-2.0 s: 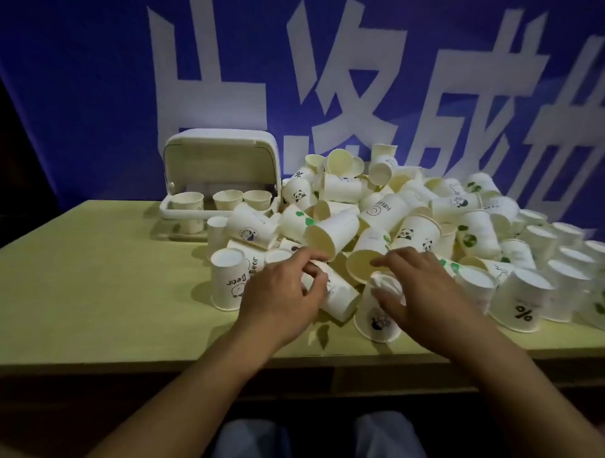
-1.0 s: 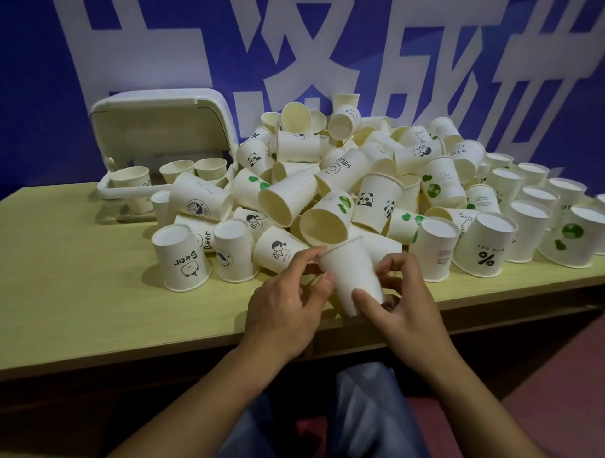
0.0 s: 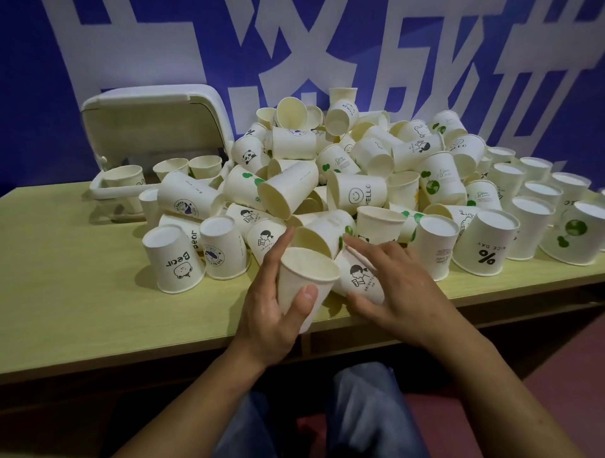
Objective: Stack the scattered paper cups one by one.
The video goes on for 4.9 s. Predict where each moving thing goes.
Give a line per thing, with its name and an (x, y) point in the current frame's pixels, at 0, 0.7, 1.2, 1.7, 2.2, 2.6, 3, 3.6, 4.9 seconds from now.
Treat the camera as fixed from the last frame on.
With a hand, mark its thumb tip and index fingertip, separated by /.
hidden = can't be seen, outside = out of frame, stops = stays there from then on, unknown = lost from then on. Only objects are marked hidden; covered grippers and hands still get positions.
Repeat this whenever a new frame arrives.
white paper cup with girl drawing: (304, 286) (306, 294) (296, 300) (293, 297) (298, 294) (302, 298) (286, 290) (279, 287) (295, 289)
white paper cup with girl drawing: (361, 276) (361, 246) (299, 243) (294, 258) (309, 256) hidden hidden hidden hidden
white paper cup with panda print: (378, 227) (378, 227) (378, 227) (378, 227) (390, 233) (328, 226) (285, 240) (273, 242) hidden
white paper cup with green print: (324, 234) (324, 234) (324, 234) (324, 234) (324, 234) (327, 245) (329, 254) (332, 266) (321, 243)
left hand: (310, 285)/(291, 225) (310, 292)/(305, 233) (307, 282)/(273, 218) (291, 282)/(280, 249) (298, 277)/(293, 230) (304, 282)/(297, 231) (278, 266)/(263, 218) (268, 261)/(257, 233) (305, 281)/(296, 227)
right hand: (350, 295)/(346, 234) (358, 252)/(384, 204) (318, 262)/(331, 211) (378, 261)/(404, 240) (369, 242)/(419, 215) (330, 235)/(365, 190) (320, 251)/(320, 223) (305, 276)/(326, 258) (334, 220)/(322, 192)

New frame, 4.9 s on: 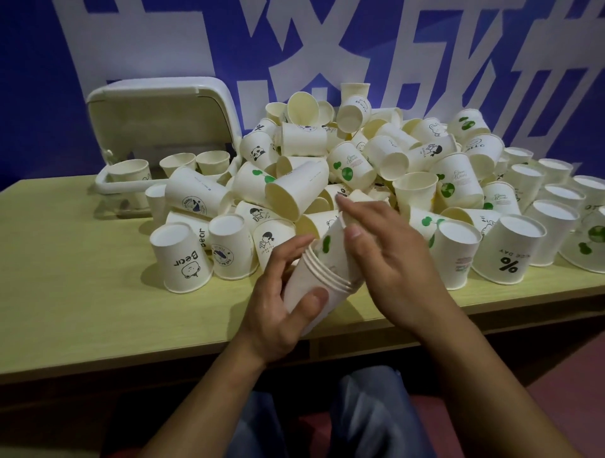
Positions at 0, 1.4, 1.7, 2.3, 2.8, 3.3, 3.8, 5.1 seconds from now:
white paper cup with girl drawing: (310, 295) (306, 292) (269, 285) (226, 291) (236, 295) (224, 295) (217, 292) (232, 299)
white HELLO smiley paper cup: hidden (330, 215) (271, 228) (230, 237) hidden hidden hidden hidden
white paper cup with girl drawing: (297, 189) (297, 189) (297, 189) (290, 194) (258, 200) (215, 228) (206, 229) hidden
white paper cup with girl drawing: (274, 242) (274, 242) (274, 242) (274, 242) (274, 242) (274, 242) (267, 255) (226, 234)
left hand: (320, 286)/(311, 229) (306, 270)/(301, 221) (260, 257)/(240, 205) (215, 263)/(205, 217) (236, 272)/(216, 219) (212, 268)/(184, 216) (203, 264)/(176, 218) (220, 271)/(207, 218)
right hand: (355, 224)/(339, 193) (330, 218)/(364, 174) (305, 238)/(294, 212) (293, 216)/(264, 173) (243, 197)/(266, 145) (261, 227)/(267, 204) (258, 254)/(278, 213) (324, 239)/(294, 204)

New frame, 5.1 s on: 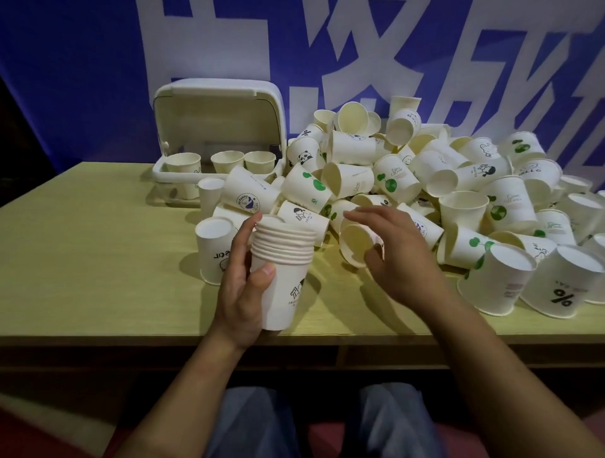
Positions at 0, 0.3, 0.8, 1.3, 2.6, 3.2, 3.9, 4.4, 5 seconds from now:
white paper cup with girl drawing: (281, 295) (279, 292) (294, 300) (265, 297) (191, 301) (160, 294) (153, 297) (177, 298) (194, 282)
white paper cup with girl drawing: (285, 231) (282, 229) (307, 241) hidden hidden hidden hidden hidden hidden
white Bear paper cup: (362, 244) (365, 251) (379, 226) (268, 199) (185, 231) hidden hidden hidden hidden
white paper cup with blue whale logo: (274, 230) (274, 230) (274, 230) hidden (277, 239) (140, 215) (130, 223) (163, 224) hidden
white Bear paper cup: (216, 249) (216, 249) (216, 249) (216, 249) (216, 249) (216, 249) (234, 259) (256, 252) (191, 193)
left hand: (273, 266)/(264, 215) (268, 262)/(260, 210) (289, 272)/(284, 217) (262, 266)/(239, 203) (186, 275)/(160, 211) (153, 266)/(114, 205) (146, 269)/(101, 212) (170, 269)/(134, 213) (192, 253)/(162, 197)
right hand: (369, 248)/(344, 210) (347, 255)/(342, 222) (360, 212)/(371, 175) (281, 201)/(289, 163) (277, 255)/(279, 198) (191, 221)/(176, 193) (232, 251)/(253, 223) (262, 271)/(247, 211) (226, 206)/(216, 165)

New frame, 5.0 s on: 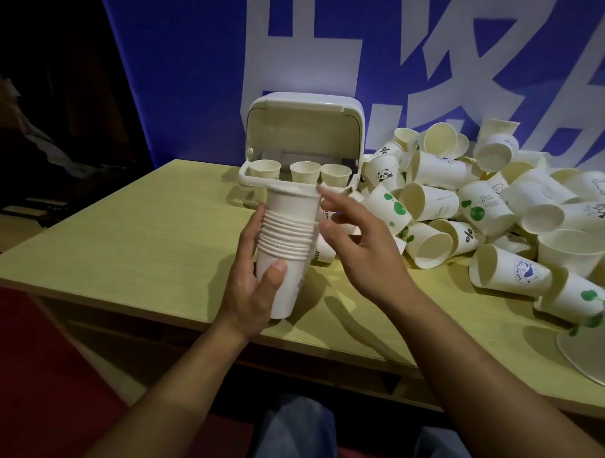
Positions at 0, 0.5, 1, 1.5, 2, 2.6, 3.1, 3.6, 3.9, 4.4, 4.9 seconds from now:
white paper cup with girl drawing: (283, 287) (270, 283) (273, 287) (266, 282) (252, 275) (272, 283) (316, 287) (306, 294) (308, 296) (341, 292) (312, 269)
white Bear paper cup: (292, 203) (273, 212) (282, 217) hidden hidden hidden hidden hidden hidden hidden hidden
white paper cup with blue whale logo: (328, 206) (327, 205) (320, 167) (265, 205) (241, 200) (275, 205) hidden hidden hidden hidden hidden
white Bear paper cup: (324, 247) (324, 247) (324, 247) (324, 247) (290, 243) (323, 181) (331, 194) (313, 217) (328, 223) hidden hidden
white paper cup with girl drawing: (353, 249) (353, 249) (353, 249) (353, 249) (353, 249) (353, 249) (353, 249) (371, 284) (394, 266) (422, 156) (346, 172)
left hand: (286, 259)/(264, 203) (268, 256)/(246, 206) (277, 260)/(256, 208) (265, 253)/(240, 203) (243, 248)/(214, 206) (269, 255)/(245, 205) (325, 254)/(292, 199) (309, 245)/(269, 193) (312, 253)/(282, 203) (357, 253)/(345, 197) (319, 222)/(284, 177)
right hand: (321, 218)/(319, 180) (316, 216)/(317, 171) (314, 166)/(340, 118) (293, 207)/(288, 189) (288, 249)/(285, 214) (320, 184)/(354, 139) (330, 205)/(348, 171) (354, 279)/(352, 238) (362, 263)/(371, 215) (379, 161)/(405, 129) (364, 228)/(361, 201)

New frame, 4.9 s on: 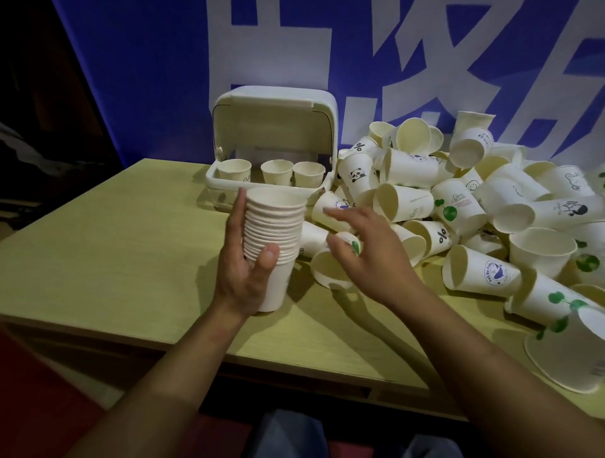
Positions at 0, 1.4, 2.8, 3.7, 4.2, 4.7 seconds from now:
white paper cup with girl drawing: (271, 285) (263, 295) (258, 285) (233, 277) (234, 276) (248, 284)
white paper cup with green leaves: (336, 263) (268, 194) (247, 199) hidden hidden hidden
white HELLO smiley paper cup: (314, 240) (314, 240) (312, 159) (206, 186) (205, 188) (243, 188)
white paper cup with dark print: (254, 204) (254, 204) hidden (268, 213) (281, 227) (319, 171)
left hand: (275, 237)/(241, 185) (269, 250)/(241, 194) (259, 242)/(226, 191) (228, 227)/(180, 194) (227, 228)/(176, 193) (246, 239)/(214, 187)
right hand: (329, 236)/(326, 207) (286, 170)/(280, 128) (318, 151)/(345, 117) (270, 211)/(268, 189) (283, 221)/(294, 216) (312, 194)/(339, 138)

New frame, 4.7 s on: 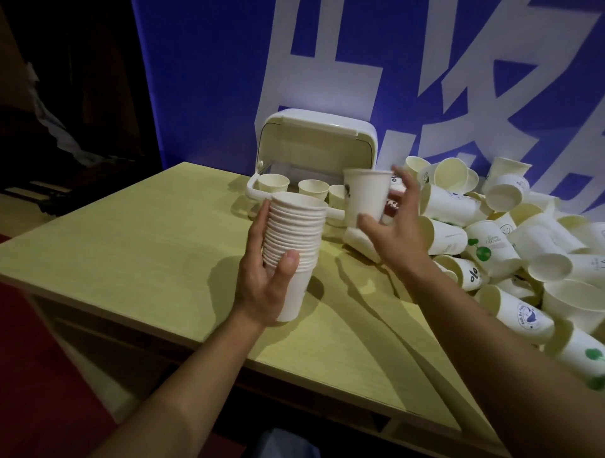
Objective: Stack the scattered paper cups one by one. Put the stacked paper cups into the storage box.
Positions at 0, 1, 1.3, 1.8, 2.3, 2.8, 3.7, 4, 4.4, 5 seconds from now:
white paper cup with girl drawing: (290, 295) (259, 185) (275, 156) (275, 189) (277, 190) hidden hidden hidden hidden hidden
white paper cup with dark print: (366, 196) (258, 99) (260, 85) (278, 139) (280, 139) (279, 139) (279, 139) (279, 139) hidden hidden
white paper cup with blue whale logo: (361, 245) (361, 245) (361, 245) (361, 245) (361, 245) (362, 232) (331, 213) (304, 173) (277, 105) (283, 140)
left hand: (294, 251)/(270, 199) (257, 132)/(211, 110) (282, 130)/(222, 99) (286, 174)/(256, 137) (286, 178)/(260, 138) (283, 174)/(252, 136) (329, 195)/(326, 191) (304, 161)/(289, 137) (285, 106)/(263, 85) (288, 157)/(269, 136)
right hand: (355, 217)/(389, 169) (315, 244)/(304, 236) (317, 246)/(308, 237) (316, 246)/(307, 237) (315, 244)/(307, 238) (349, 234)/(354, 217) (331, 220)/(347, 213) (318, 236)/(322, 225) (317, 244)/(320, 224) (319, 243)/(321, 226)

